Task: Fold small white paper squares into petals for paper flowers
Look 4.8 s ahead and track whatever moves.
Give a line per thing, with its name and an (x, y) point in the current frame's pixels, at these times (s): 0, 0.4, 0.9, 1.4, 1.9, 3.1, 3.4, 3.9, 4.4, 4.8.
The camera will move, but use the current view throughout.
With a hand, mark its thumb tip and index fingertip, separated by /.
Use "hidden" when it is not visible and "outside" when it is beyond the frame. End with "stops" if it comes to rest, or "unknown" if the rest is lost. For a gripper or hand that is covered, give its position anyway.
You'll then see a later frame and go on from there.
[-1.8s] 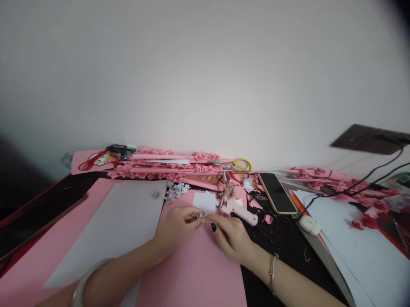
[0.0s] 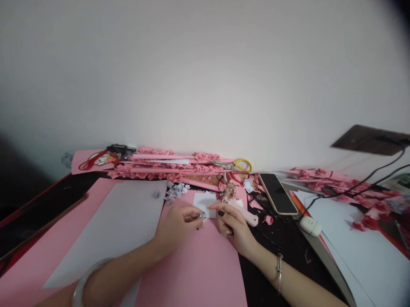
right hand: (220, 213)/(212, 209) (220, 212)/(214, 212) (221, 210)/(220, 217) (221, 208)/(225, 221) (221, 208)/(221, 218) (219, 222)/(209, 222) (220, 222)/(209, 222) (219, 222)/(209, 222) (222, 219)/(212, 217) (223, 220)/(214, 222)

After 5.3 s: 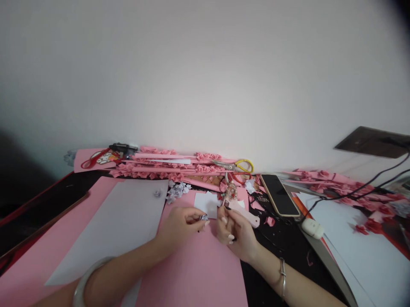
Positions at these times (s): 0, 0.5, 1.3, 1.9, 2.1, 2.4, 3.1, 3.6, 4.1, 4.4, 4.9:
right hand: (226, 207)/(226, 221) (227, 206)/(229, 218) (227, 206)/(228, 218) (222, 219)/(208, 223) (221, 222)/(207, 222) (217, 231)/(204, 223) (212, 236)/(201, 218) (217, 230)/(209, 208) (228, 206)/(221, 212) (226, 207)/(228, 218) (219, 227)/(224, 224)

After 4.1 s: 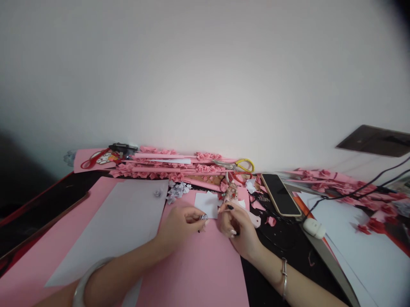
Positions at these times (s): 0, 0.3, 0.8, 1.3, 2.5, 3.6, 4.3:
left hand: (204, 222)/(207, 223) (204, 223)/(207, 225) (204, 221)/(207, 222) (203, 218)/(205, 220) (203, 215)/(205, 216) stops
right hand: (229, 206)/(222, 213) (227, 207)/(228, 219) (220, 228)/(225, 225) (219, 230)/(215, 218) (222, 210)/(228, 234) (226, 209)/(225, 233) (213, 222)/(218, 222)

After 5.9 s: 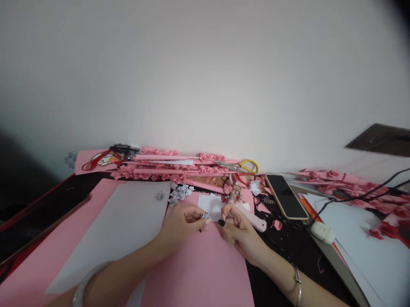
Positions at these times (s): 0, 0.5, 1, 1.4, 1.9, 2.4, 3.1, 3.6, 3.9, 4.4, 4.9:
small white paper flower: (206, 216) (206, 217) (206, 216) (206, 214) (204, 209) (205, 214) (204, 210) (204, 205) (204, 205) (196, 197) (189, 193)
left hand: (207, 221)/(209, 222) (207, 222)/(210, 222) (207, 222)/(209, 221) (207, 218)/(209, 216) (206, 213)/(208, 211) (209, 218)/(209, 214) (202, 201)/(207, 204) (202, 202)/(204, 200) (201, 201)/(204, 199) (197, 196)/(199, 191) (193, 197)/(191, 189)
right hand: (222, 221)/(226, 219) (220, 223)/(219, 219) (219, 221)/(216, 221) (213, 233)/(214, 230) (222, 237)/(210, 231) (225, 226)/(233, 244) (224, 226)/(222, 235) (223, 227)/(217, 222) (224, 225)/(228, 238) (224, 230)/(231, 239) (226, 230)/(231, 235)

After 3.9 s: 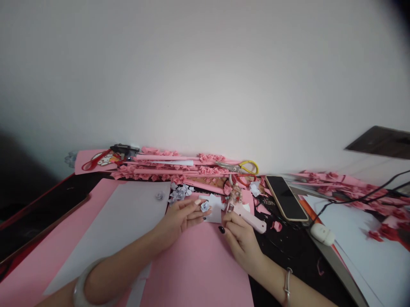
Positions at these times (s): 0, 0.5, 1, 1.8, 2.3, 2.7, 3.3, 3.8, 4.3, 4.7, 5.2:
small white paper flower: (204, 206) (197, 198) (189, 194) (212, 234) (212, 236) (212, 235) (212, 234) stops
left hand: (202, 202)/(205, 200) (198, 197)/(199, 192) (193, 198)/(191, 190) (213, 242)/(220, 234) (212, 242)/(215, 239) (211, 241)/(216, 236) (212, 241)/(214, 235) (212, 236)/(219, 230) stops
right hand: (224, 226)/(228, 240) (224, 231)/(231, 241) (226, 231)/(231, 237) (216, 230)/(218, 235) (214, 231)/(223, 240) (213, 229)/(222, 235) (218, 222)/(224, 232) (217, 229)/(218, 230) (217, 229)/(217, 234) (216, 227)/(221, 235) (215, 227)/(222, 233)

